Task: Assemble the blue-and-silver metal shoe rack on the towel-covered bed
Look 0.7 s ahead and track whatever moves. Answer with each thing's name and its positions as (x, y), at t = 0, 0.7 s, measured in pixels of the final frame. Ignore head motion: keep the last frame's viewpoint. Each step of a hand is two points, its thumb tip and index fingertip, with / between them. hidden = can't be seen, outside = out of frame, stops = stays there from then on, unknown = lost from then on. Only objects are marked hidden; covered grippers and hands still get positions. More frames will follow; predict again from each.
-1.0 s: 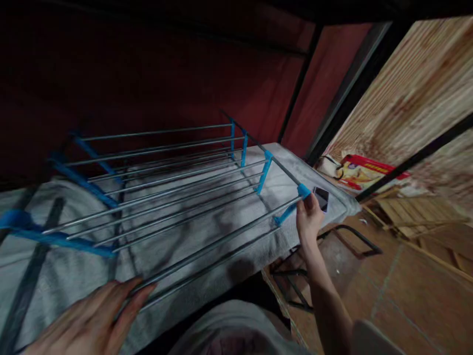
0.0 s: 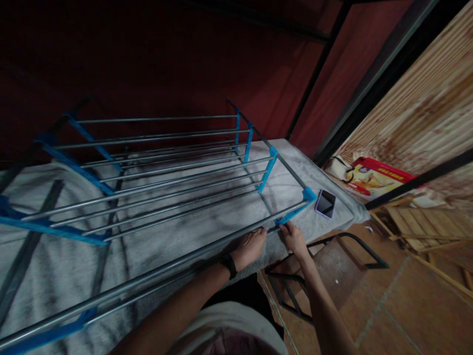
left hand: (260, 238)/(267, 237) (279, 231)/(279, 229)

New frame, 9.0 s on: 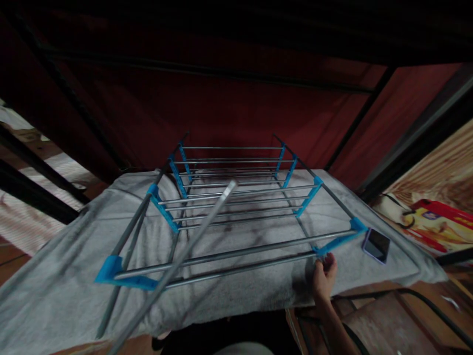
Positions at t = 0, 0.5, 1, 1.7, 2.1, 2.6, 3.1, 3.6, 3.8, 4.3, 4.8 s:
silver metal rod: hidden hidden (237, 291) (236, 284) (234, 282) (235, 288) (229, 282) (239, 275) stops
right hand: (318, 261)/(327, 255) (281, 289)/(280, 281) (281, 277)/(276, 271) (287, 263)/(281, 261) (271, 277)/(263, 285) (226, 299)/(219, 288) (226, 290)/(221, 281) (228, 283)/(223, 275) (227, 282)/(222, 270) (176, 296)/(161, 283) (171, 292)/(160, 286)

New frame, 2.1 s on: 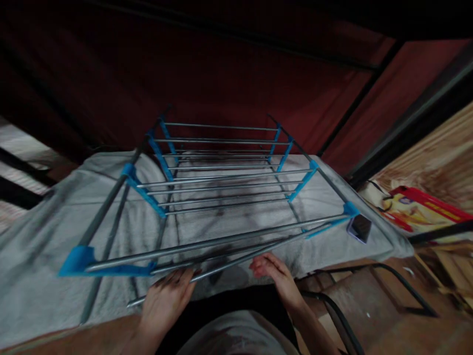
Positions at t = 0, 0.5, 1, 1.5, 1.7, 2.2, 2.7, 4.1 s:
blue-and-silver metal shoe rack: (220, 192) (220, 192) (220, 192) (225, 198) (224, 198) (224, 201) (221, 198) (221, 198)
silver metal rod: (225, 265) (218, 278) (208, 277) (221, 267) (222, 262) (218, 269) (219, 262) (222, 257)
left hand: (191, 278)/(193, 274) (199, 281)/(201, 278) (167, 299)/(173, 286) (82, 275)/(130, 272) (80, 269)/(130, 265) (75, 273)/(130, 267) (87, 262)/(131, 266) (103, 252)/(140, 259)
right hand: (263, 260)/(255, 268) (217, 282)/(209, 272) (217, 274)/(212, 265) (219, 267)/(214, 259) (217, 266)/(213, 255) (163, 283)/(146, 270) (157, 279)/(145, 273) (163, 268)/(156, 265)

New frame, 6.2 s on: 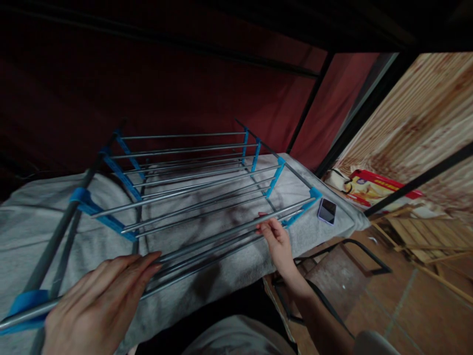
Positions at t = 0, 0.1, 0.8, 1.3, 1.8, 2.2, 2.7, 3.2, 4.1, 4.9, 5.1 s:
blue-and-silver metal shoe rack: (198, 200) (198, 200) (198, 200) (198, 200) (198, 200) (198, 200) (198, 200) (198, 200) (196, 208) stops
silver metal rod: (196, 247) (197, 246) (200, 249) (203, 247) (205, 248) (208, 250) (214, 252) (202, 254) (215, 247) stops
left hand: (154, 275)/(161, 257) (156, 275)/(162, 258) (159, 277)/(163, 259) (162, 276)/(167, 259) (159, 282)/(171, 263) (162, 285)/(174, 267) (173, 278)/(174, 267) (101, 309)/(102, 291) outside/(72, 296) (3, 305)/(74, 296) outside/(77, 291)
right hand: (263, 225)/(259, 220) (264, 223)/(260, 217) (267, 225)/(261, 218) (271, 221)/(263, 219) (270, 220)/(265, 224) (270, 220)/(262, 226) (230, 261)/(219, 253) (216, 253)/(203, 245) stops

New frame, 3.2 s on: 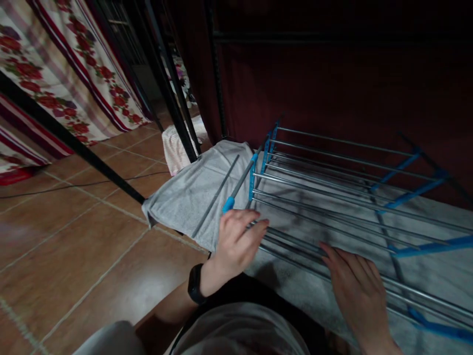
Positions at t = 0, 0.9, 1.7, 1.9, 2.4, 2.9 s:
left hand: (259, 231)/(265, 222) (228, 194)/(241, 210) (230, 195)/(241, 210) (228, 195)/(242, 209) (228, 195)/(240, 207) (237, 189)/(240, 192)
right hand: (326, 261)/(322, 245) (327, 259)/(323, 245) (327, 259)/(321, 245) (325, 260)/(321, 246) (336, 267)/(327, 247) (352, 239)/(341, 225)

